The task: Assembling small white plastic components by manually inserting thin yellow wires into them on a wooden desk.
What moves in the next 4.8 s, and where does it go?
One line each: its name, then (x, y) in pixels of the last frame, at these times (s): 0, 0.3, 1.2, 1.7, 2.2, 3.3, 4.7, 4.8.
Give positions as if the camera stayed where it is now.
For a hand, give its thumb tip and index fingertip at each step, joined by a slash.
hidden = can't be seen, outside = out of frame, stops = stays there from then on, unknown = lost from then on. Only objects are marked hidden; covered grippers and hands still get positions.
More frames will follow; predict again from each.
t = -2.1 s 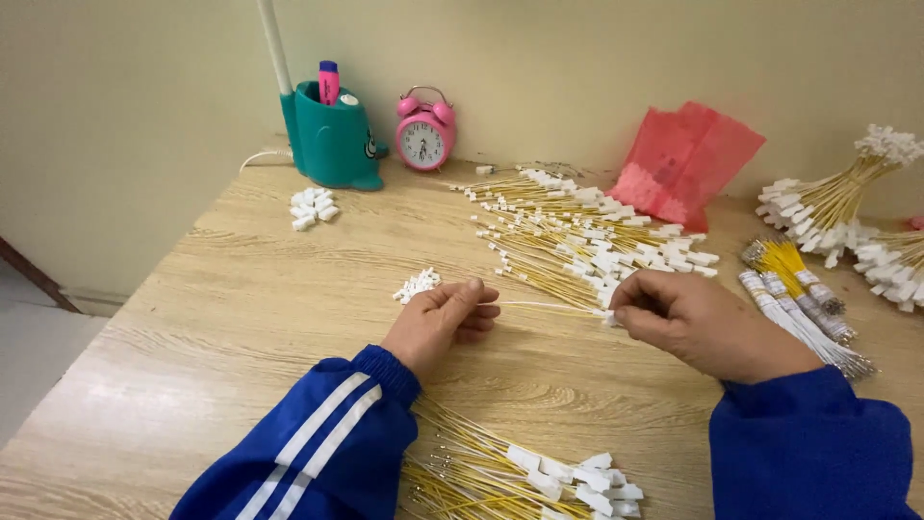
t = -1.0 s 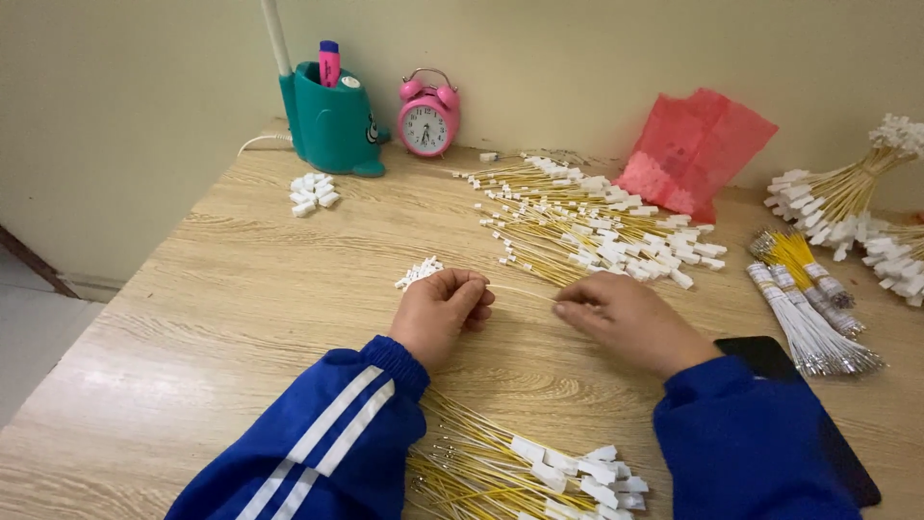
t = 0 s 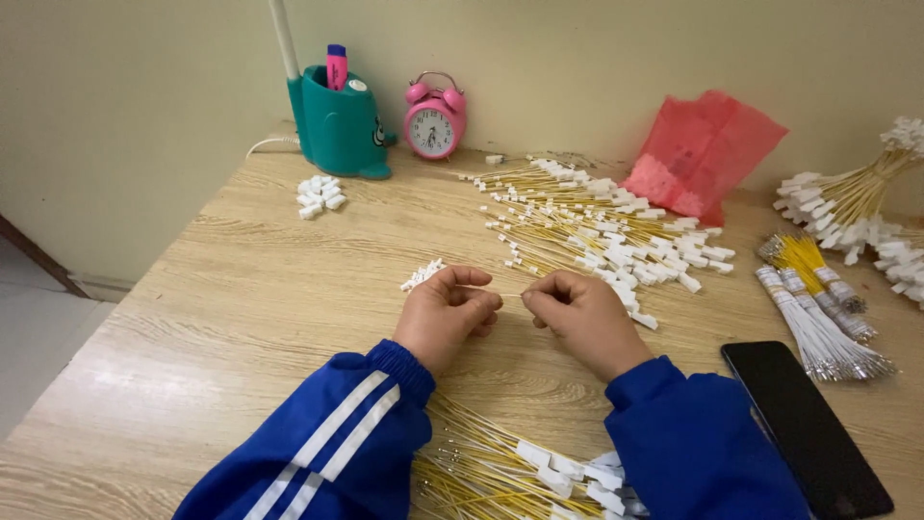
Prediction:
left hand: (496, 300)/(487, 283) (471, 280)/(468, 265) (428, 306)/(429, 300) (440, 312)/(433, 306) (495, 310)/(492, 291) (479, 291)/(483, 278) (483, 297)/(487, 285) (484, 297)/(486, 285)

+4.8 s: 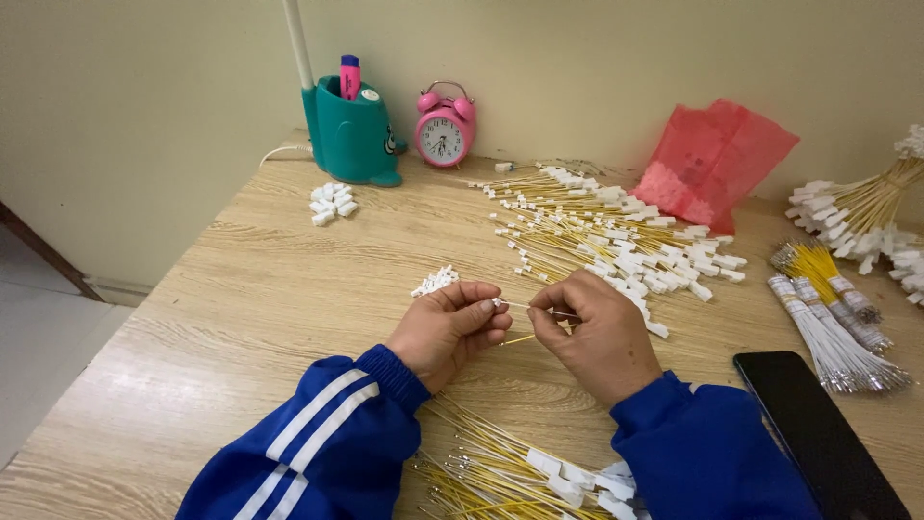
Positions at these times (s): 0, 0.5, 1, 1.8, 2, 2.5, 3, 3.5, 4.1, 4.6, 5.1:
right hand: (533, 307)/(537, 311) (532, 307)/(534, 311) (531, 307)/(532, 310) (525, 310)/(526, 310) (521, 317)/(520, 319) (528, 326)/(525, 331) (530, 308)/(534, 313) stops

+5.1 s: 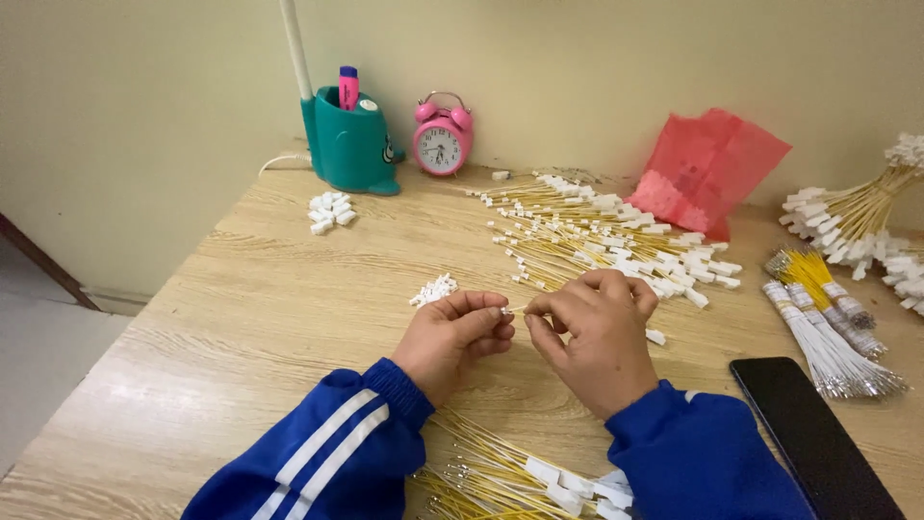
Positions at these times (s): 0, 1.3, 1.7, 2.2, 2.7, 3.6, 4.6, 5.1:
yellow and white wire pair with white plug: (563, 319) (564, 321) (564, 322) (556, 312) (545, 302) (549, 310) (560, 313) (560, 313)
small white plastic connector: (505, 311) (506, 318) (507, 319) (497, 314) (480, 305) (486, 310) (500, 303) (500, 303)
left hand: (502, 312)/(503, 305) (498, 319)/(498, 303) (500, 321)/(497, 304) (489, 316)/(488, 295) (474, 308)/(473, 286) (477, 310)/(472, 287) (485, 315)/(485, 293) (491, 313)/(492, 302)
right hand: (533, 315)/(532, 321) (527, 317)/(530, 319) (522, 321)/(526, 322) (526, 322)/(527, 308) (591, 311)/(583, 300) (606, 281)/(607, 328) (555, 442)/(553, 426) (543, 489)/(552, 466)

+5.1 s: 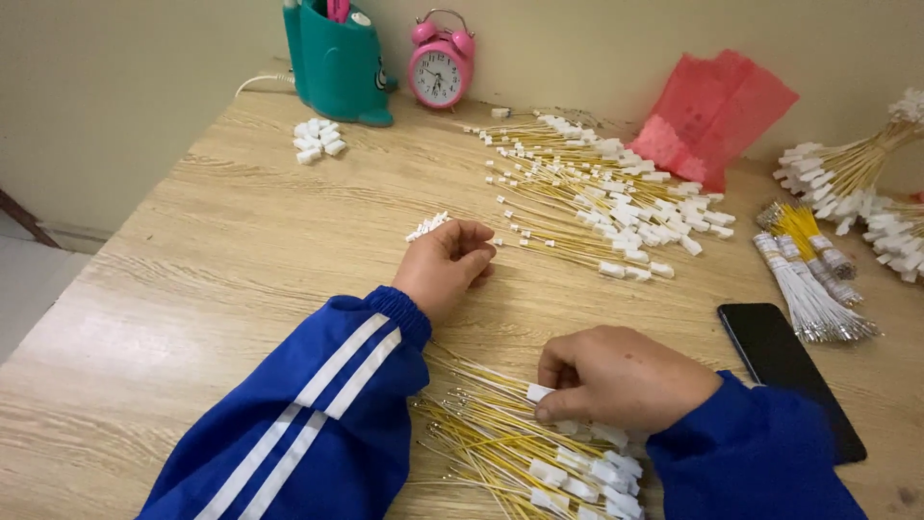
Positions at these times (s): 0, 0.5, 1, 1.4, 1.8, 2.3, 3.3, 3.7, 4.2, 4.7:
yellow and white wire pair with white plug: (557, 254) (557, 254) (557, 254) (557, 254) (557, 254) (564, 229) stops
small white plastic connector: (498, 241) (498, 241) (498, 241) (498, 241) (498, 241) (506, 214) stops
yellow and white wire pair with white plug: (488, 374) (509, 356) (545, 257) (552, 251) (551, 260) (540, 271) (563, 275) (564, 273) (565, 275) (577, 263)
small white plastic connector: hidden hidden hidden hidden hidden hidden (409, 239) (409, 239) (454, 245) (503, 251)
left hand: (490, 251)/(491, 240) (493, 251)/(492, 242) (467, 211)/(493, 237) (484, 254)/(486, 234) (483, 255)/(483, 232) (485, 266)/(482, 240) (395, 215)/(400, 200) (396, 230)/(402, 221) (405, 230)/(404, 226) (500, 256)/(498, 242)
right hand: (540, 417)/(549, 396) (571, 360)/(555, 363) (619, 246)/(602, 255) (625, 247)/(610, 251) (607, 258)/(605, 281) (593, 233)/(594, 260) (520, 271)/(519, 277) (521, 262)/(524, 274) (519, 270)/(522, 276) (533, 253)/(530, 259)

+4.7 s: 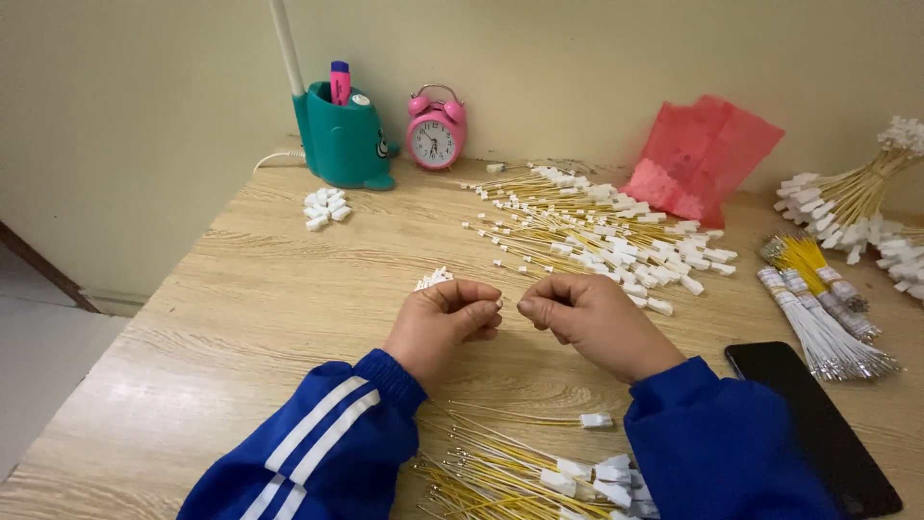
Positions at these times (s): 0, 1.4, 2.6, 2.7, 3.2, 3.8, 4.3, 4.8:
yellow and white wire pair with white plug: (569, 312) (561, 313) (557, 314) (559, 315) (557, 315) (551, 304) (558, 301) (559, 300)

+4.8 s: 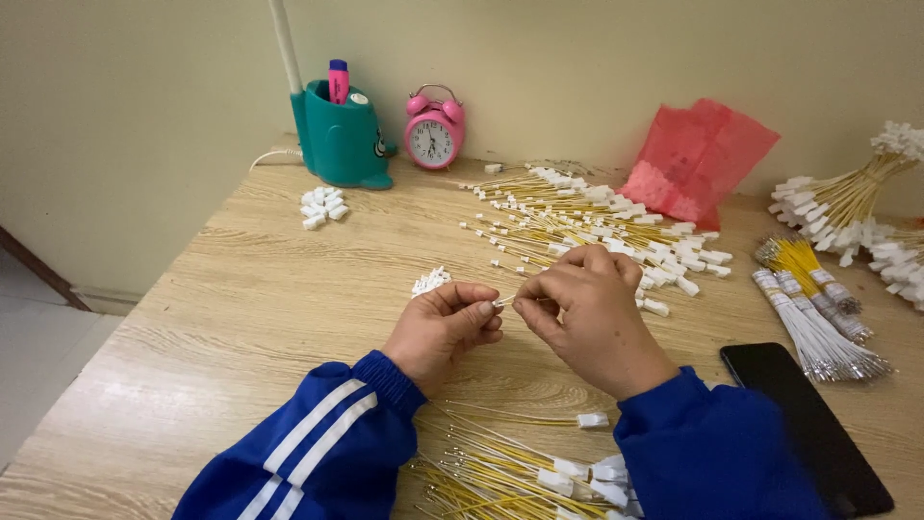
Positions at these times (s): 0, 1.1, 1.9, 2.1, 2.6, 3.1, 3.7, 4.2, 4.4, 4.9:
yellow and white wire pair with white plug: (557, 302) (559, 301) (555, 287) (574, 284) (563, 288) stops
small white plastic connector: (495, 303) (497, 305) (493, 287) (519, 273) stops
yellow and white wire pair with white plug: (525, 417) (525, 417) (525, 417) (525, 417) (531, 396) (548, 320) (551, 327) (557, 320) (567, 315) (566, 320)
left hand: (492, 307)/(493, 295) (492, 307)/(495, 296) (477, 293)/(476, 271) (486, 306)/(485, 279) (492, 302)/(497, 294) (485, 287)/(490, 299) (495, 311)/(492, 309) (456, 279)/(456, 272) (390, 276)/(392, 264) (434, 309)/(437, 299)
right hand: (521, 299)/(526, 307) (513, 300)/(519, 309) (568, 291)/(560, 279) (571, 300)/(569, 281) (594, 398)/(596, 386) (609, 338)/(609, 327) (554, 329)/(558, 315) (518, 311)/(513, 315) (529, 309)/(525, 314) (524, 311)/(523, 318)

